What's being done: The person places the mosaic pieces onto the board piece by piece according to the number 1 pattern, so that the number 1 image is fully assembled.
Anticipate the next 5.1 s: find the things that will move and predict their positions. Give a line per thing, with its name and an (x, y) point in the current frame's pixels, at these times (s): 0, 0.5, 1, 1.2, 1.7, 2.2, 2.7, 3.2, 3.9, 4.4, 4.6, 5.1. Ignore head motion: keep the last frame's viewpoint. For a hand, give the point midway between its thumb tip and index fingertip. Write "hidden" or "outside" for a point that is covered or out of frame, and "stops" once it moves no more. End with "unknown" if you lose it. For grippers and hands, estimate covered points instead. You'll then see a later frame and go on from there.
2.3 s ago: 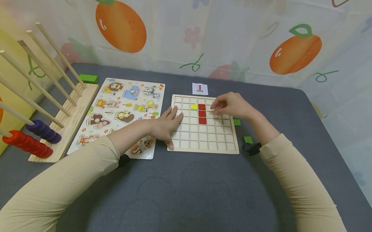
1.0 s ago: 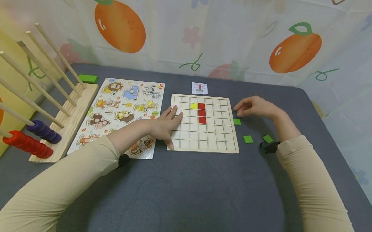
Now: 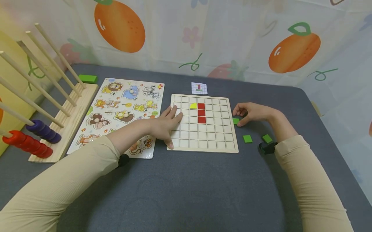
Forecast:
green square mosaic tile: (236, 121) (235, 119) (238, 115) (237, 114) (233, 110) (223, 112) (213, 114) (206, 116) (195, 123) (193, 126) stops
right hand: (231, 120) (231, 120) (234, 116) (234, 113) (229, 110) (219, 111) (210, 114) (202, 116) (191, 121) (190, 124) stops

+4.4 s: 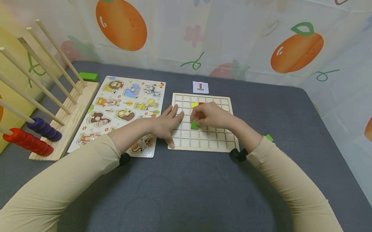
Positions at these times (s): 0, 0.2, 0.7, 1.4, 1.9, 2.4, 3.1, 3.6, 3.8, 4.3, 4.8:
green square mosaic tile: (249, 138) (249, 138) (249, 138) (249, 138) (249, 138) (249, 138) (249, 138) (249, 138) (249, 138) (247, 138) (245, 128)
right hand: (191, 123) (191, 124) (191, 124) (192, 123) (202, 116) (220, 115) (240, 129) (243, 136) (244, 137) (242, 137) (241, 128)

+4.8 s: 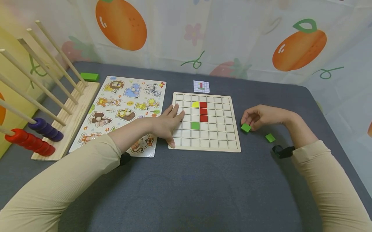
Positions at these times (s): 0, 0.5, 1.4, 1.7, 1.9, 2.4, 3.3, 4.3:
green square mosaic tile: (246, 128) (233, 123) (213, 123) (209, 124) (207, 125) stops
right hand: (242, 127) (230, 124) (213, 124) (208, 125) (206, 126) (204, 126) (203, 127) (222, 119)

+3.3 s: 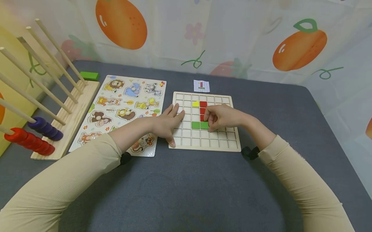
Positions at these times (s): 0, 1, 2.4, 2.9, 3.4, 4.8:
green square mosaic tile: (270, 137) (270, 137) (270, 137) (269, 137) (265, 132) (226, 118)
right hand: (203, 126) (223, 119) (265, 136) (265, 138) (262, 133) (222, 118)

